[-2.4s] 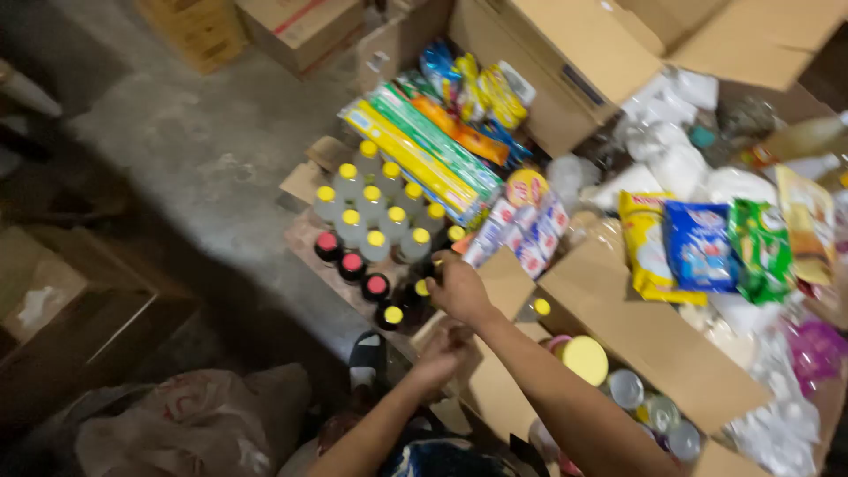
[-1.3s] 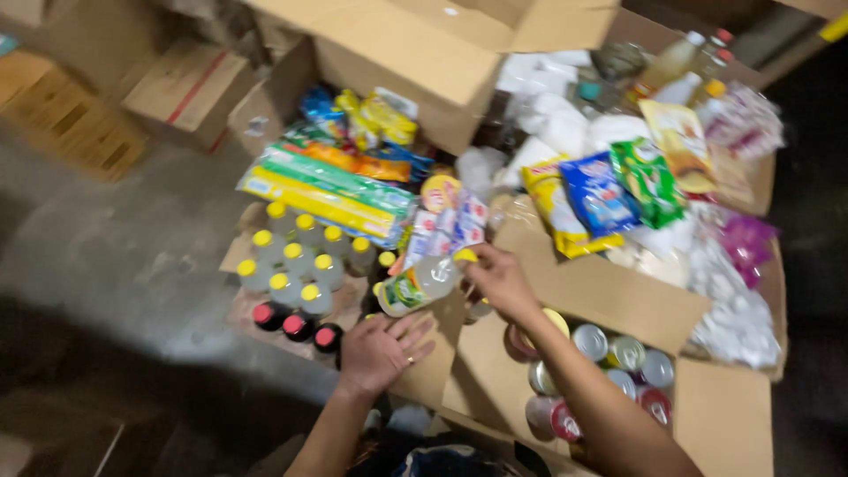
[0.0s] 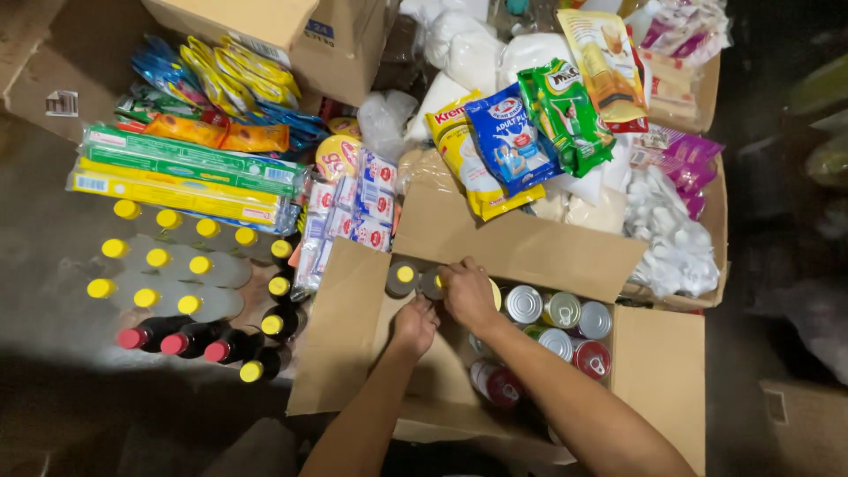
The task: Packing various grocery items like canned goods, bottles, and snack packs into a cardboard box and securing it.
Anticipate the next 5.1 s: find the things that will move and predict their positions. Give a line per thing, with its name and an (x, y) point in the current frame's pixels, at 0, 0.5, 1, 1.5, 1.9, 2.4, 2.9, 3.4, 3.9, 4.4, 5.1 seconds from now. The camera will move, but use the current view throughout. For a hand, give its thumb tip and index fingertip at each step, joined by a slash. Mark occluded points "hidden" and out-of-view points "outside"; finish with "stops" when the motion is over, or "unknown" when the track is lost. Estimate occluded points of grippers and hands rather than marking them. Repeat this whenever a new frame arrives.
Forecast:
clear bottle with yellow cap: (433, 284) (430, 285) (410, 283) (410, 283) (410, 283) (410, 283) (410, 283) (408, 285) (405, 287) (414, 287) (411, 369)
clear bottle with yellow cap: (209, 305) (209, 305) (209, 305) (209, 305) (202, 293) (208, 291) (213, 286) (361, 356) (388, 363) (402, 320) (386, 319)
left hand: (424, 291)/(423, 295) (416, 289)/(420, 292) (243, 288)/(258, 271) (143, 298)/(129, 284) (150, 299)/(141, 280) (155, 303)/(132, 275) (175, 287)/(162, 247) (335, 366)/(365, 313) (404, 376)/(395, 347) (408, 329)/(399, 311) (401, 307)/(401, 297)
right hand: (449, 290)/(439, 272) (441, 289)/(433, 267) (372, 266)/(367, 240) (194, 302)/(199, 289) (186, 315)/(173, 280) (184, 299)/(186, 278) (189, 286)/(204, 260) (354, 331)/(354, 310) (407, 287)/(406, 265) (438, 282)/(438, 269) (424, 362)/(424, 343)

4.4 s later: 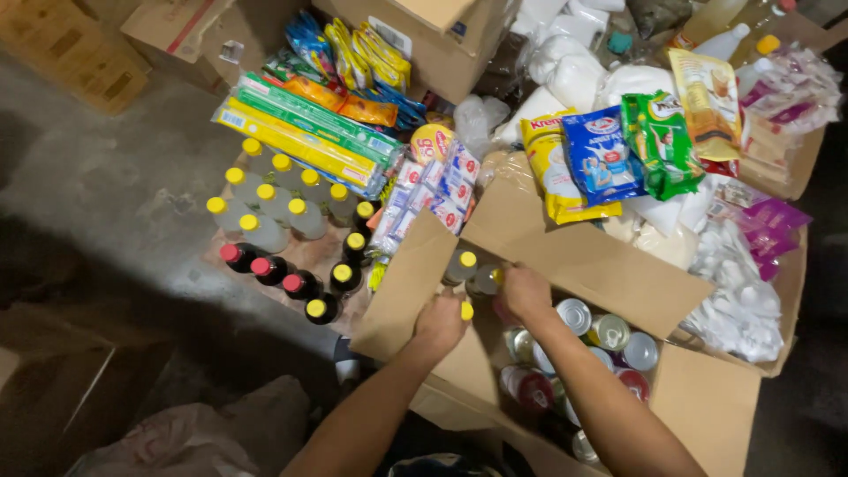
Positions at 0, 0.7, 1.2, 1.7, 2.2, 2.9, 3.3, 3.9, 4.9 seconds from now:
clear bottle with yellow cap: (486, 280) (468, 349) (426, 327) (428, 310) stops
clear bottle with yellow cap: (461, 313) (450, 304) (441, 297) (443, 291) stops
clear bottle with yellow cap: (306, 217) (306, 217) (306, 217) (306, 217) (306, 217) (316, 225) (355, 206) (482, 272) (489, 348)
clear bottle with yellow cap: (262, 232) (262, 232) (262, 232) (262, 232) (262, 232) (261, 222) (260, 216) (316, 247) hidden
left hand: (466, 321)/(461, 302) (462, 300)/(464, 291) (440, 294)/(432, 280) (307, 220)/(301, 210) (252, 242)/(243, 219) (267, 235)/(268, 223) (258, 214)/(256, 205) (302, 247)/(283, 229) (421, 351)/(419, 343)
right hand: (504, 284)/(506, 273) (476, 355)/(479, 337) (434, 334)/(437, 311) (443, 277)/(452, 259) (302, 218)/(317, 197) (323, 229)/(331, 212) (376, 200)/(387, 189) (521, 273)/(526, 257) (509, 360)/(512, 337)

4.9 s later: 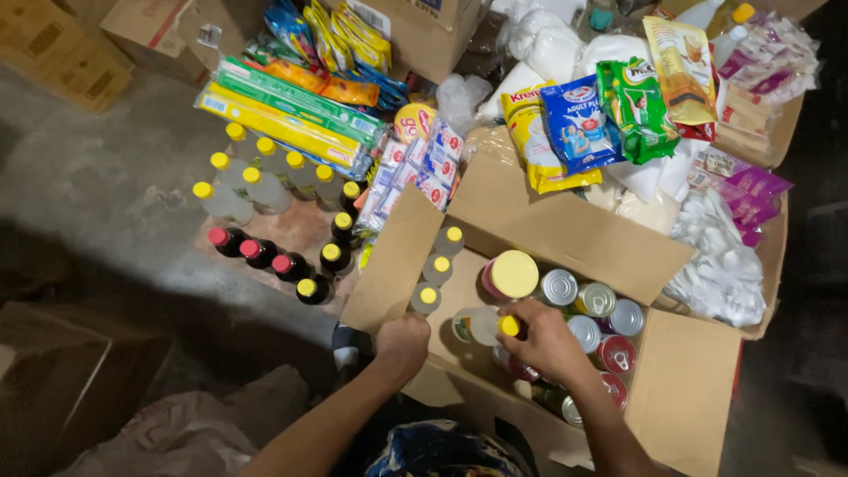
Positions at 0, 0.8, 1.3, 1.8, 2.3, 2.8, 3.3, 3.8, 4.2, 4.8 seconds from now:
clear bottle with yellow cap: (482, 326) (402, 257) (293, 204) (297, 213) (279, 210) stops
clear bottle with yellow cap: (221, 201) (221, 201) (221, 201) (217, 206) (188, 178) (271, 190) (297, 207) (316, 220) stops
left hand: (418, 336)/(415, 328) (384, 293)/(380, 269) (225, 270)/(226, 264) (234, 215)/(208, 190) (194, 180)/(190, 170) (274, 196)/(268, 182) (323, 222)/(327, 213) (295, 208)/(289, 205) (223, 266)/(218, 260) (297, 285)/(326, 291)
right hand: (501, 336)/(504, 314) (430, 271)/(435, 242) (300, 207)/(310, 190) (302, 213)/(307, 196) (276, 176)/(276, 167) (298, 212)/(298, 191) (328, 243)/(334, 229) (305, 287)/(321, 261) (318, 307)/(323, 293) (345, 273)/(323, 254)

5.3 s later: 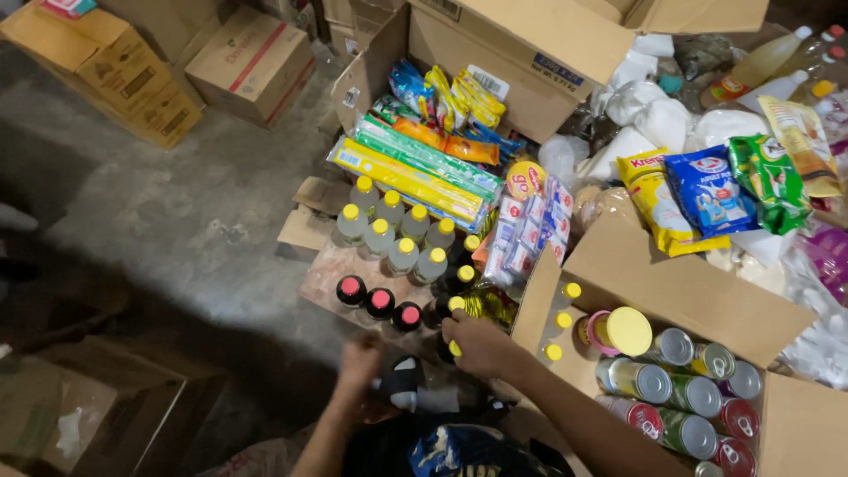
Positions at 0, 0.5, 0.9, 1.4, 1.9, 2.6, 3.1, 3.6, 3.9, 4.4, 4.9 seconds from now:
dark sauce bottle with yellow cap: (449, 347) (433, 339) (434, 340) (442, 341) stops
soy sauce bottle with red cap: (351, 290) (351, 286) (322, 292) (432, 277) (580, 234) (637, 344) (645, 362) (629, 385) (625, 373) stops
left hand: (383, 340)/(379, 332) (353, 293)/(352, 277) (312, 257)/(300, 251) (435, 244)/(419, 236) (587, 243)/(552, 209) (620, 388)/(606, 341) (472, 241)/(450, 231) (469, 251)/(454, 242) (454, 246)/(465, 235) (448, 242)/(468, 227) (459, 248)/(460, 234)
right hand: (458, 359)/(448, 344) (441, 341)/(436, 328) (435, 338)/(434, 311) (439, 292)/(450, 249) (558, 250)/(561, 229) (674, 312)/(661, 314) (661, 365)/(670, 368) (643, 390)/(657, 394) (636, 380)/(649, 382) stops

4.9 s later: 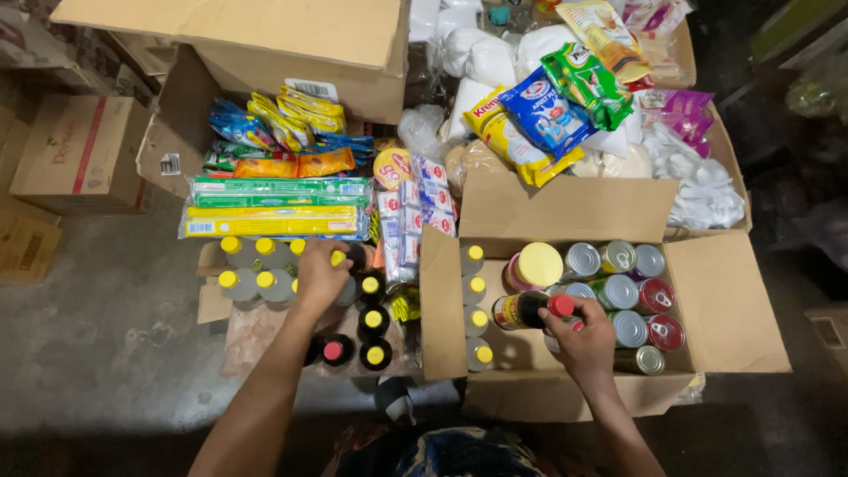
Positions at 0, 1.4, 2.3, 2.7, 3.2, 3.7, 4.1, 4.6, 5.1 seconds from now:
dark sauce bottle with yellow cap: (375, 354) (375, 354) (375, 354) (375, 354) (378, 355) (446, 323) (536, 302) (512, 252) (501, 257)
soy sauce bottle with red cap: (527, 310) (457, 271) (231, 349) (278, 330) (265, 330) (276, 322) stops
left hand: (348, 262)/(343, 249) (256, 308)/(247, 300) (244, 343)/(218, 339) (286, 328)/(264, 315) (268, 345)/(241, 326) (401, 316)/(431, 323) (498, 309)/(528, 309) (515, 290)/(496, 270) (509, 286)/(489, 260)
right hand: (544, 313)/(559, 302) (478, 287)/(494, 257) (345, 341)/(338, 317) (386, 361)/(386, 344) (387, 355)/(386, 346) (484, 280)/(474, 272) (555, 266)/(555, 267) (512, 243)/(522, 244) (503, 249)/(507, 244)

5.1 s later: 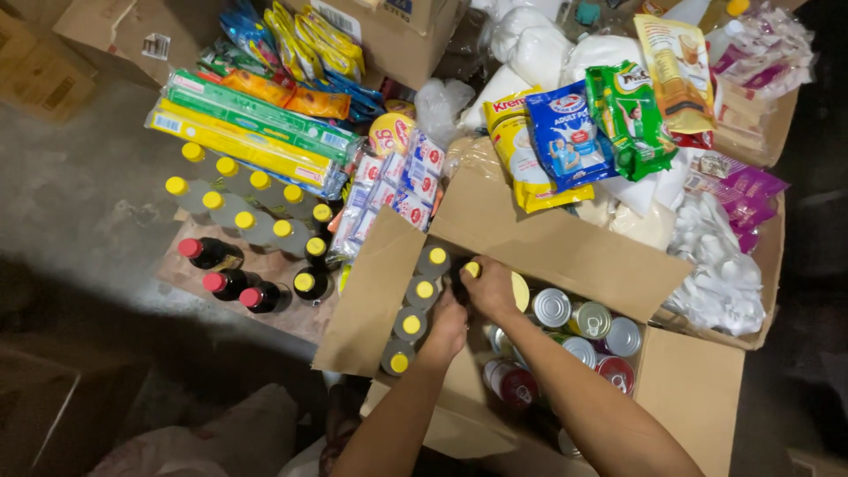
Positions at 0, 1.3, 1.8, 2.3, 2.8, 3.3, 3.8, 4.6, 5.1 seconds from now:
dark sauce bottle with yellow cap: (311, 284) (312, 278) (294, 273) (348, 290) (451, 348) (451, 304) (458, 300) (459, 301) (450, 303)
left hand: (462, 308)/(456, 274) (307, 281)/(297, 272) (287, 279)/(264, 272) (350, 299)/(300, 292) (470, 336)/(439, 333) (456, 322)/(444, 305) (463, 315)/(453, 298) (459, 303)/(448, 287) (319, 281)/(314, 273)
right hand: (462, 269)/(471, 265) (433, 366)/(437, 355) (428, 359)/(433, 349) (385, 371)/(434, 291) (434, 399)/(445, 352) (447, 366)/(472, 336) (459, 380)/(463, 363) (460, 383)/(462, 371) (445, 380)/(449, 372)

